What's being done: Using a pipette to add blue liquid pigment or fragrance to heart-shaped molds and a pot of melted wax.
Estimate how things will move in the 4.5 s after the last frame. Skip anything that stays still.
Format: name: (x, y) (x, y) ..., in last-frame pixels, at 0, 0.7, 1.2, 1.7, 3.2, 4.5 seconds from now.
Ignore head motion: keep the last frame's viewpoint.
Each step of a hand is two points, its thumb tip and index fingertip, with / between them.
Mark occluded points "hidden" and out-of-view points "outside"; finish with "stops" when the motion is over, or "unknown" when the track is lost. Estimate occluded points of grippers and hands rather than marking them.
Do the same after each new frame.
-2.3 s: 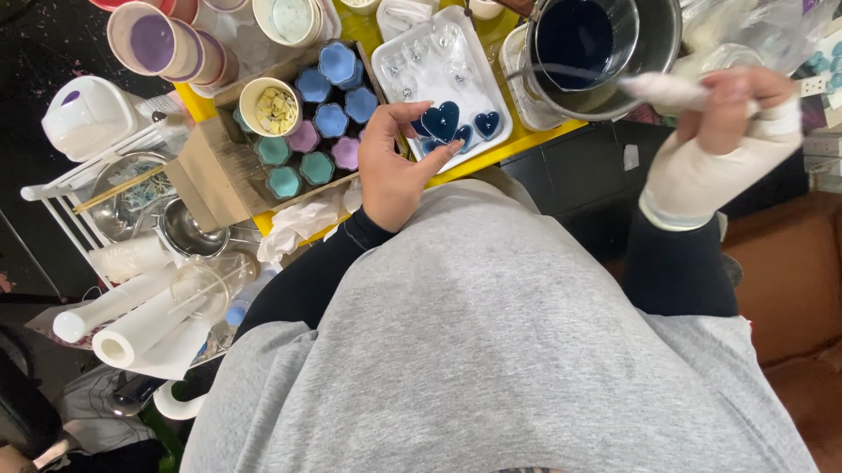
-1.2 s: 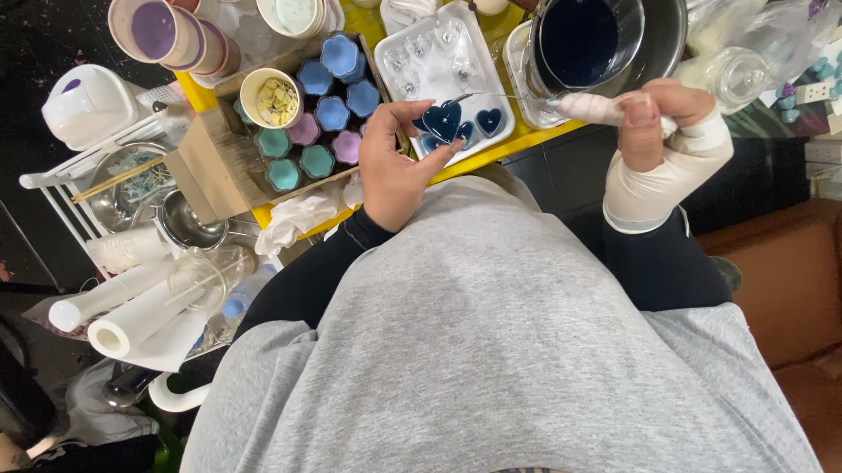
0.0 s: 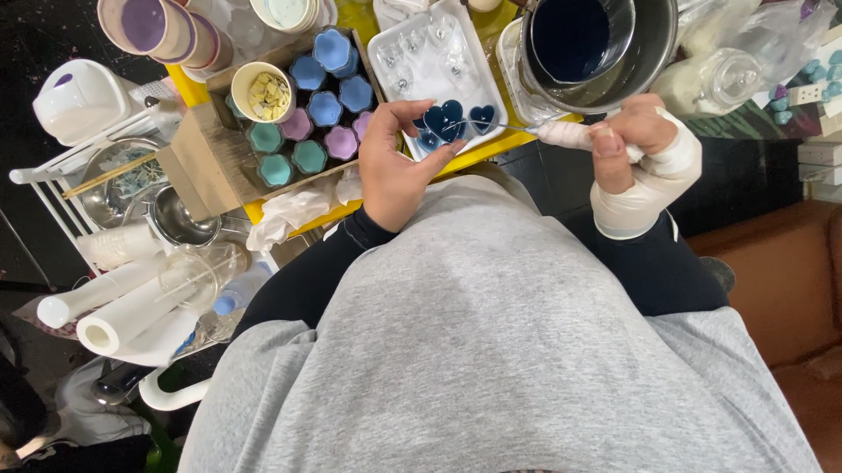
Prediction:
metal spoon with white wrapped handle: (542, 131) (540, 110) (577, 96) (648, 55) (630, 42) (630, 42)
right hand: (600, 132)/(605, 139) (603, 113)/(606, 113) (657, 92)/(652, 106) (692, 66)/(693, 61) (641, 95)/(661, 94) (454, 155)/(464, 94)

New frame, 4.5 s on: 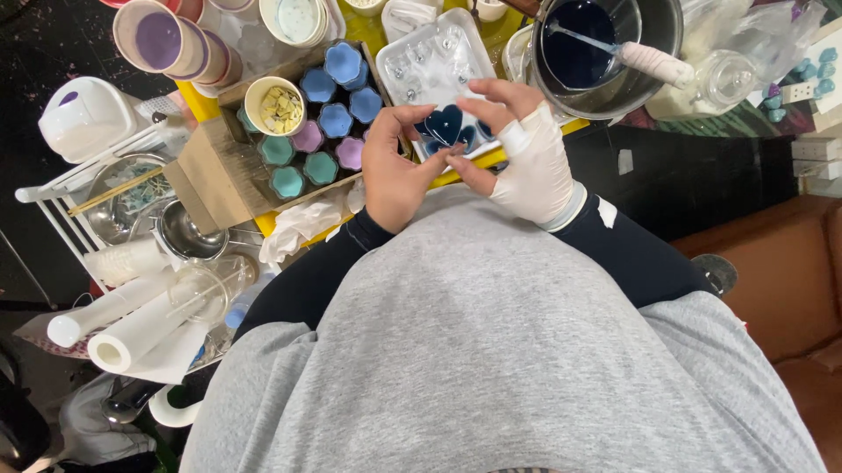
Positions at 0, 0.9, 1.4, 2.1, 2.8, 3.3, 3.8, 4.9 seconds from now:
heart-shaped mold with dark blue wax: (443, 125) (442, 126) (449, 132) (475, 121) (506, 126) (492, 118) (480, 103) (482, 97)
clear heart-shaped mold with wick: (463, 75) (463, 75) (463, 75) (463, 75) hidden hidden (414, 161) (426, 176)
left hand: (456, 151)/(429, 111) (450, 151)/(426, 116) (456, 151)/(435, 122) (426, 129)/(422, 89) (453, 89)/(457, 61) (447, 108)/(440, 64) (427, 181)/(398, 129) (437, 192)/(411, 142)
right hand: (454, 162)/(463, 104) (428, 148)/(441, 79) (437, 151)/(447, 87) (460, 134)/(478, 81) (488, 138)/(512, 85) (477, 131)/(492, 89) (468, 117)/(479, 81) (474, 111)/(479, 75)

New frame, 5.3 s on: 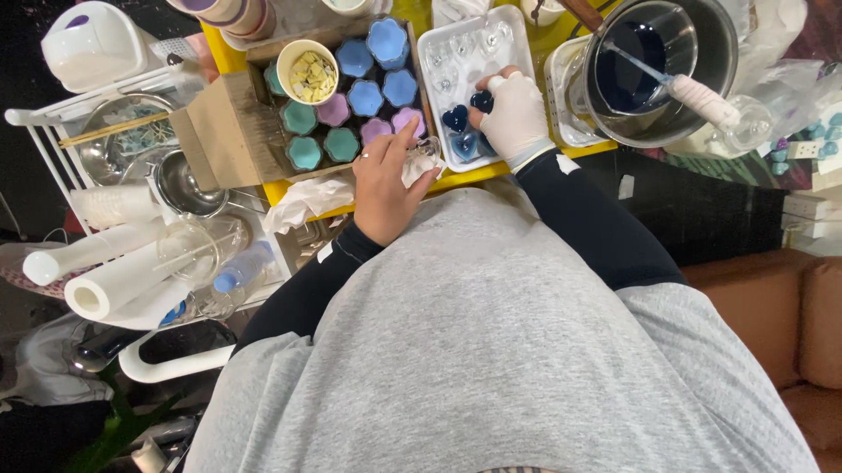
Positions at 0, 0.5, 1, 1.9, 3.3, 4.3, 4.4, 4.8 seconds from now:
heart-shaped mold with dark blue wax: (482, 101) (482, 105) (480, 108) (451, 112) stops
clear heart-shaped mold with wick: (424, 150) (425, 149) (422, 153) (413, 127) hidden hidden hidden hidden
left hand: (436, 173)/(414, 115) (435, 173)/(415, 114) (434, 175)/(412, 114) (421, 151)/(397, 86) (515, 14)/outside (508, 15)/outside (507, 17)/outside (506, 17)/outside
right hand: (472, 115)/(481, 89) (475, 121)/(481, 98) (470, 124)/(484, 86) (666, 165)/(581, 95) (537, 187)/(550, 114) (547, 178)/(557, 110) stops

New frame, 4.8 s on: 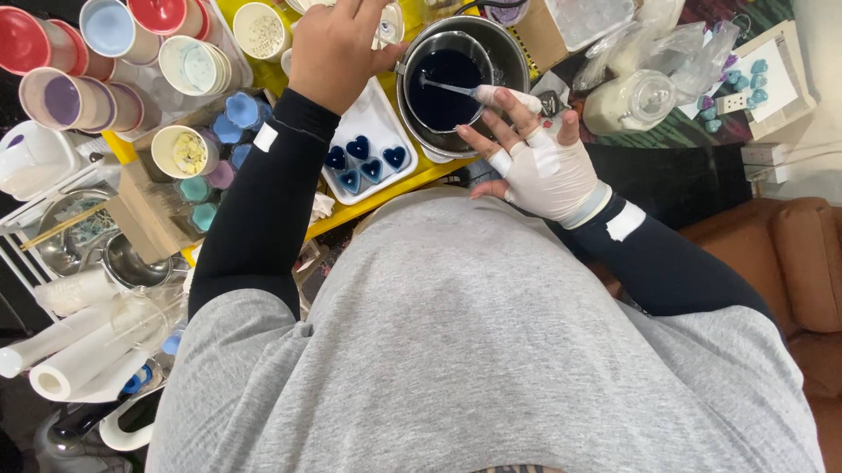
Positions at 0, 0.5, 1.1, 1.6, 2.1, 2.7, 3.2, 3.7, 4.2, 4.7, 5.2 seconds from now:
metal spoon with white wrapped handle: (479, 93) (479, 93) (479, 93) (479, 93) (479, 93) (479, 93) (489, 83) (467, 76) (503, 114) (482, 162) (482, 161)
clear heart-shaped mold with wick: hidden hidden hidden hidden hidden (393, 101) (392, 145) (395, 155) stops
left hand: (399, 47)/outside (396, 42)/outside (399, 43)/(379, 5) (407, 41)/(380, 16) (409, 47)/(388, 3) (416, 128)/(386, 77) (409, 160)/(388, 126) (412, 175)/(392, 138) (412, 177)/(395, 137) (412, 177)/(395, 135) (408, 178)/(388, 135)
right hand: (474, 191)/(464, 117) (579, 94)/(554, 53) (479, 189)/(467, 103) (479, 198)/(465, 121) (529, 137)/(530, 91) (527, 122)/(552, 82) (541, 117)/(541, 69) (488, 87)/(488, 61) (532, 122)/(541, 113) (498, 171)/(509, 171) (498, 171)/(509, 173)

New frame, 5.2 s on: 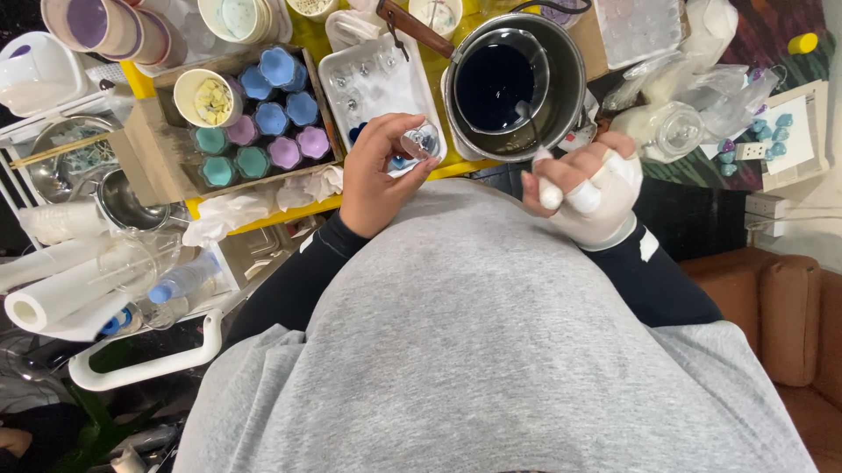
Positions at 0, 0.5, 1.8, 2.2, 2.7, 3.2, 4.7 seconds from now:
metal spoon with white wrapped handle: (541, 152) (542, 152) (550, 74) (570, 72) (553, 77) (546, 73) (598, 97)
clear heart-shaped mold with wick: (420, 141) (417, 141) (415, 140) (412, 140) (417, 145) (416, 136) (482, 100)
left hand: (434, 163)/(422, 116) (431, 164)/(419, 114) (428, 165)/(413, 115) (426, 166)/(412, 118) (433, 172)/(406, 106) (429, 161)/(413, 113) (495, 124)/(471, 84)
right hand: (527, 170)/(540, 174) (527, 165)/(543, 168) (574, 73)/(578, 61) (597, 76)/(610, 63) (584, 73)/(595, 61) (575, 64)/(582, 53) (644, 94)/(651, 93)

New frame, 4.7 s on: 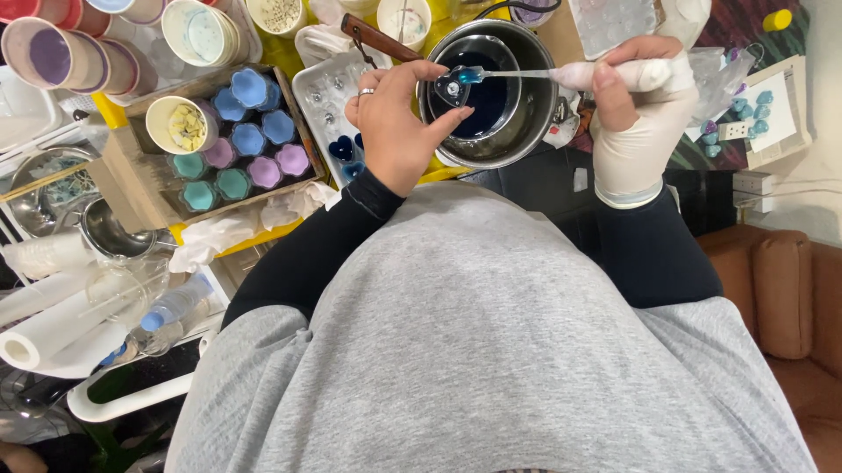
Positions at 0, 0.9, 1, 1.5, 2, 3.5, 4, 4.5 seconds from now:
metal spoon with white wrapped handle: (558, 75) (564, 89) (569, 79) (520, 76) (552, 69) (552, 79) (543, 66) (541, 76)
clear heart-shaped mold with wick: (451, 89) (443, 89) (439, 90) (425, 96) (430, 99) (453, 92) (445, 93) (438, 94)
left hand: (466, 113)/(439, 75) (459, 116)/(429, 81) (454, 116)/(424, 81) (440, 121)/(405, 88) (445, 123)/(414, 90) (467, 117)/(439, 86) (460, 116)/(429, 85) (452, 119)/(425, 85)
right hand: (603, 69)/(611, 69) (598, 107)/(615, 103) (601, 88)/(615, 83) (551, 66)/(555, 58) (598, 59)/(602, 52) (571, 84)/(583, 75) (581, 59)/(580, 62) (583, 68)/(591, 65)

